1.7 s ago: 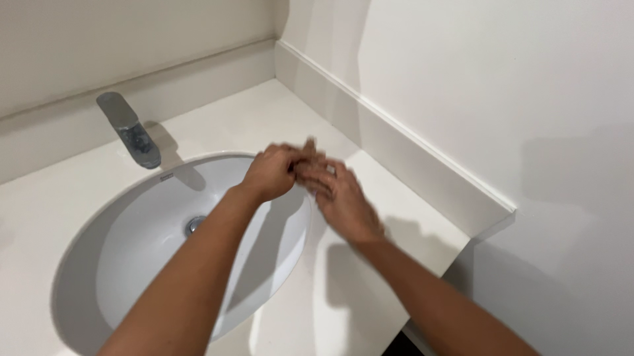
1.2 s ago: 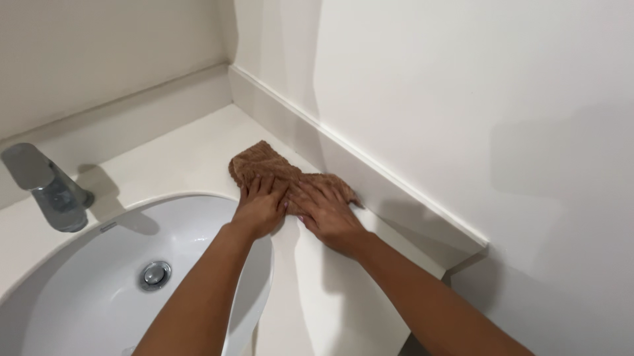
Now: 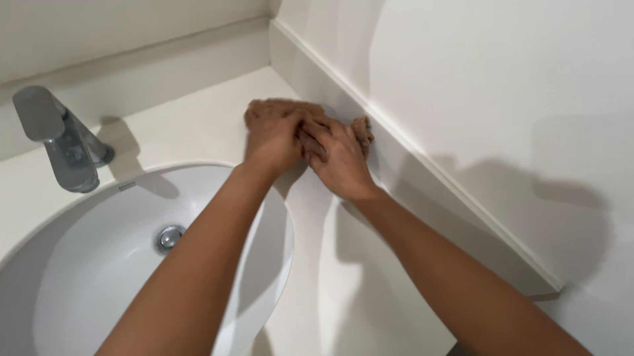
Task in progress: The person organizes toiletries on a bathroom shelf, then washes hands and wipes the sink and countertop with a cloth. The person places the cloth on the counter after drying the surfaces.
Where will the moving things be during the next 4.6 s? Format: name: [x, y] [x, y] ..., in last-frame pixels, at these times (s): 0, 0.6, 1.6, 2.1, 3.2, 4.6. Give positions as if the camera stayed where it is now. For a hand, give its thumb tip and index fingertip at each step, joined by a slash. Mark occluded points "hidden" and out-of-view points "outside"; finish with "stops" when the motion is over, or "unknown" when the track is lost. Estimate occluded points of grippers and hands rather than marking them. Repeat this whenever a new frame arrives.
brown cloth: [305, 124] [253, 147] [225, 98] [171, 119] [166, 253] outside
left hand: [301, 142]/[303, 128] [256, 164]/[255, 154] [213, 132]/[216, 131] [171, 157]/[164, 142] [137, 239]/[145, 226] [24, 342]/[28, 317]
right hand: [310, 153]/[307, 134] [266, 171]/[260, 161] [223, 122]/[224, 101] [186, 145]/[168, 131] [193, 285]/[183, 216] outside/[47, 321]

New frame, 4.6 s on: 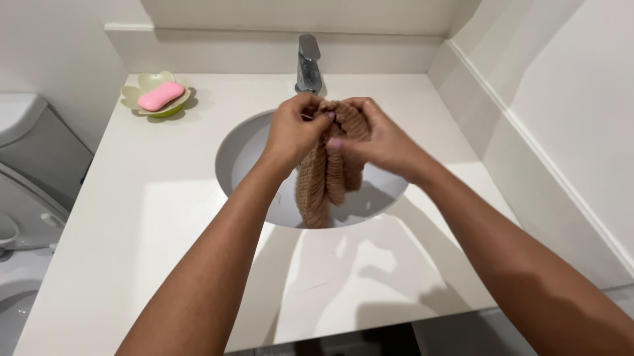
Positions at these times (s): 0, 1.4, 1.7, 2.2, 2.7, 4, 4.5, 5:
brown cloth: [329, 161] [334, 251] [343, 233] [342, 203] [332, 200] [368, 248] [379, 262] [374, 260]
left hand: [329, 113]/[327, 107] [296, 272]/[296, 261] [287, 209]/[286, 212] [266, 191]/[268, 193] [274, 182]/[257, 153] [299, 292]/[299, 285] [328, 240]/[321, 232] [332, 238]/[328, 227]
right hand: [338, 131]/[342, 109] [407, 262]/[408, 253] [411, 216]/[401, 217] [424, 194]/[414, 196] [413, 189]/[424, 148] [465, 267]/[460, 259] [429, 237]/[433, 223] [417, 229]/[418, 218]

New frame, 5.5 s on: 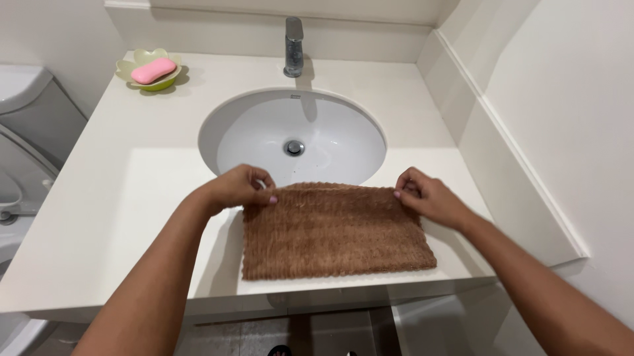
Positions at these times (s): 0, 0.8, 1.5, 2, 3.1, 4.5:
brown cloth: [337, 231] [333, 211] [352, 220] [395, 246] [407, 240] [408, 242]
left hand: [276, 201]/[272, 198] [280, 180]/[266, 169] [288, 232]/[283, 207] [337, 275]/[328, 237] [379, 223]/[366, 197] [383, 245]/[371, 207]
right hand: [392, 196]/[395, 194] [388, 193]/[406, 172] [412, 224]/[412, 205] [470, 255]/[465, 235] [429, 219]/[426, 204] [415, 232]/[425, 202]

